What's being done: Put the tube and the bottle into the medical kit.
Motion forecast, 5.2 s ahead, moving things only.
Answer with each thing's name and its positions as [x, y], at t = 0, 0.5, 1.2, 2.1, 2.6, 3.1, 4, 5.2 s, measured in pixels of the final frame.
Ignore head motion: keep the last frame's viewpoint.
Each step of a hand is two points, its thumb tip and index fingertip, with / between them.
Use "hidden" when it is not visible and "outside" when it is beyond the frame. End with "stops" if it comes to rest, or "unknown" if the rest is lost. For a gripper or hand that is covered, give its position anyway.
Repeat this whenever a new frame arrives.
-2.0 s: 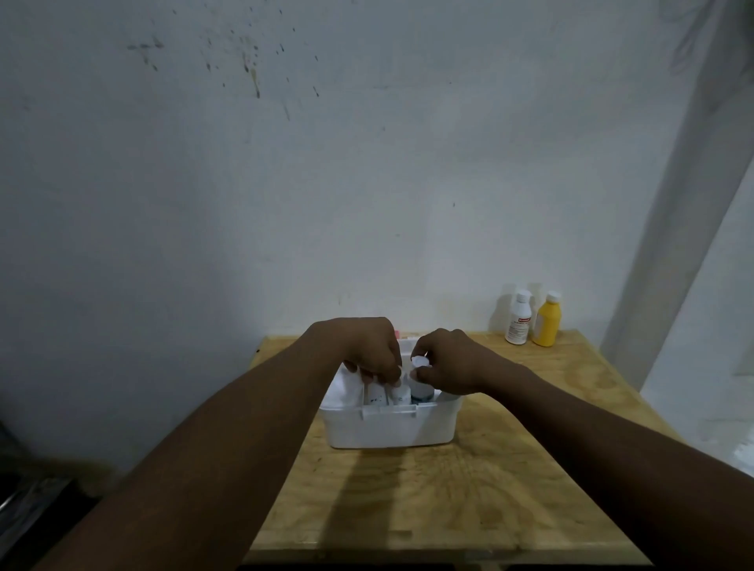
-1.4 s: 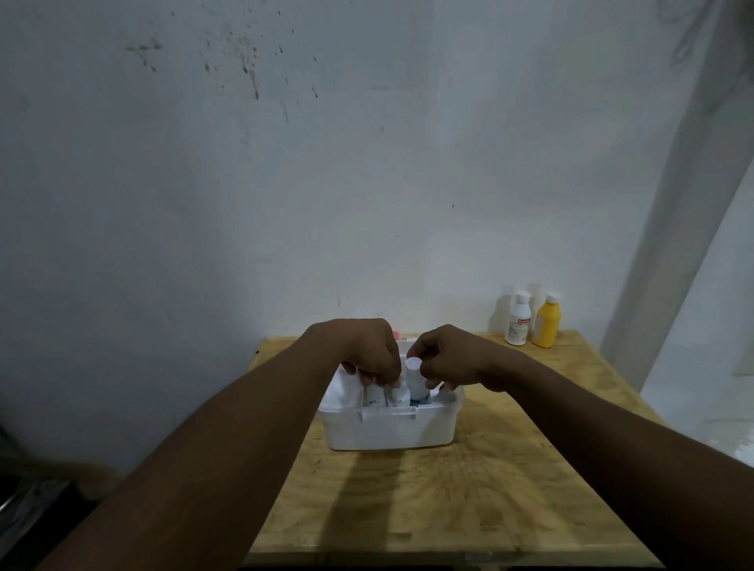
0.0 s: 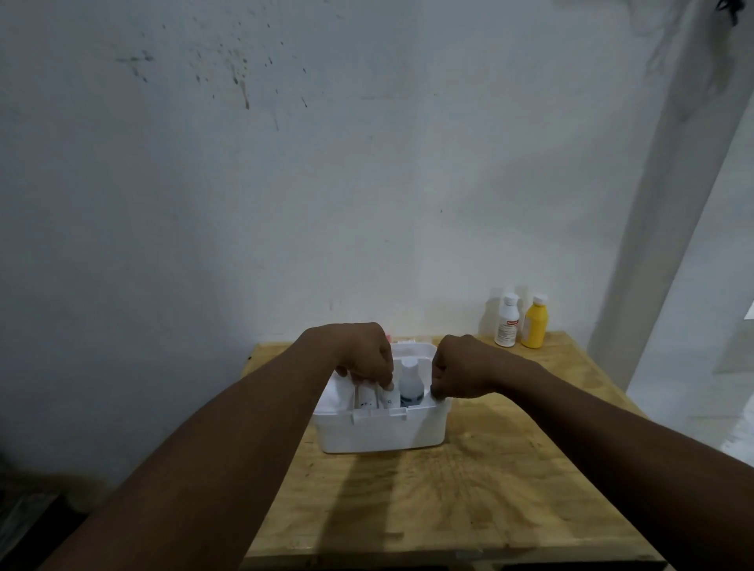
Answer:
white bottle with red label: [508, 321] [508, 321] [508, 321] [508, 321] [514, 316] [513, 321] [400, 303] [389, 376]
yellow bottle with white cap: [535, 324] [535, 324] [535, 324] [535, 324] [539, 307] [541, 314] [438, 304] [426, 377]
left hand: [391, 384]/[388, 373] [389, 385]/[384, 377] [386, 380]/[382, 376] [462, 321]/[459, 305] [514, 321]/[514, 294] [511, 309]/[511, 301] [405, 267]/[398, 261] [400, 352]/[398, 345]
right hand: [432, 390]/[445, 389] [412, 392]/[404, 388] [413, 365]/[410, 369] [504, 307]/[503, 305] [532, 318]/[534, 293] [538, 312]/[540, 301] [437, 270]/[439, 267] [418, 352]/[418, 344]

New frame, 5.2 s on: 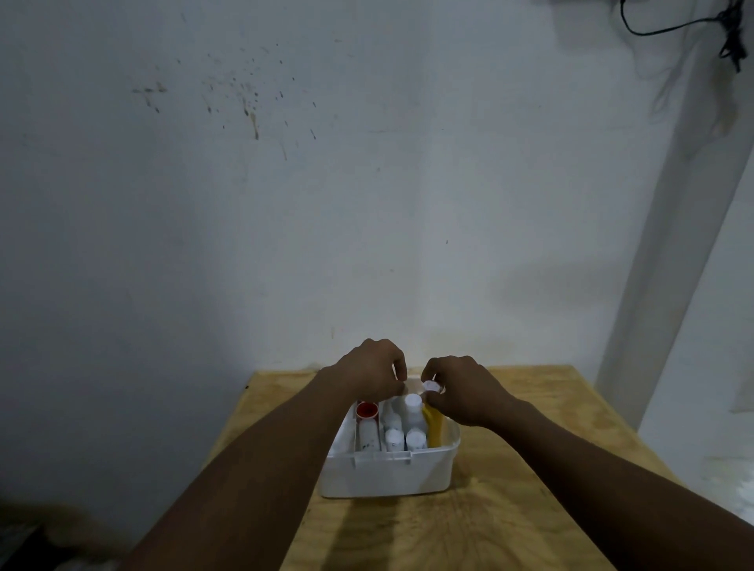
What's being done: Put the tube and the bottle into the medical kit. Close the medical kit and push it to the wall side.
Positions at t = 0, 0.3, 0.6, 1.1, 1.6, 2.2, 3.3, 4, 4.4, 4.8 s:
white medical kit with clear lid: [388, 452] [388, 452] [388, 452] [388, 452] [388, 452] [388, 452] [382, 438] stops
left hand: [405, 388]/[402, 380] [401, 392]/[401, 381] [402, 393]/[397, 386] [401, 399]/[397, 392] [400, 400]/[397, 391] [341, 342]/[324, 359] [305, 327]/[321, 357] [310, 358]/[314, 386] [354, 373]/[347, 360] [352, 380]/[349, 362]
right hand: [423, 388]/[423, 380] [425, 392]/[422, 381] [426, 391]/[423, 386] [428, 396]/[424, 385] [432, 401]/[424, 387] [436, 347]/[446, 366] [448, 342]/[439, 344] [445, 380]/[441, 381] [395, 384]/[403, 365] [386, 408]/[399, 391]

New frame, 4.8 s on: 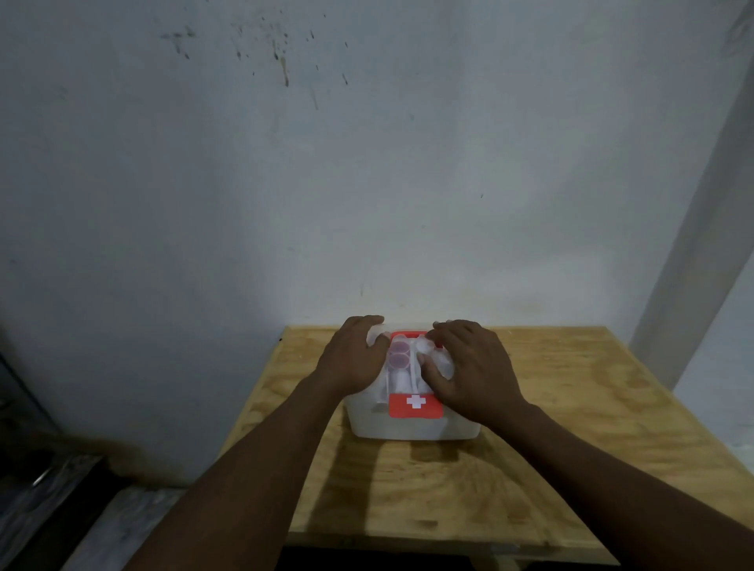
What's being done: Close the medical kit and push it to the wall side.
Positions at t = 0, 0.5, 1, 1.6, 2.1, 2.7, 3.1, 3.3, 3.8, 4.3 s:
white medical kit with clear lid: [413, 387] [412, 387] [412, 387] [413, 387] [418, 385] [473, 322] [474, 333] [472, 333] stops
left hand: [384, 331]/[381, 315] [386, 332]/[382, 315] [385, 331]/[381, 314] [340, 328]/[346, 329] [349, 350]/[358, 349] [417, 310]/[417, 302] [424, 317]/[420, 311] [425, 305]/[408, 298] [438, 322]/[421, 284] [440, 357]/[438, 315]
right hand: [419, 356]/[431, 342] [408, 411]/[412, 333] [411, 413]/[410, 333] [458, 322]/[474, 309] [474, 348]/[474, 346] [529, 299]/[525, 297] [523, 314]/[521, 312] [517, 307]/[531, 301] [484, 336]/[508, 292] [471, 360]/[491, 313]

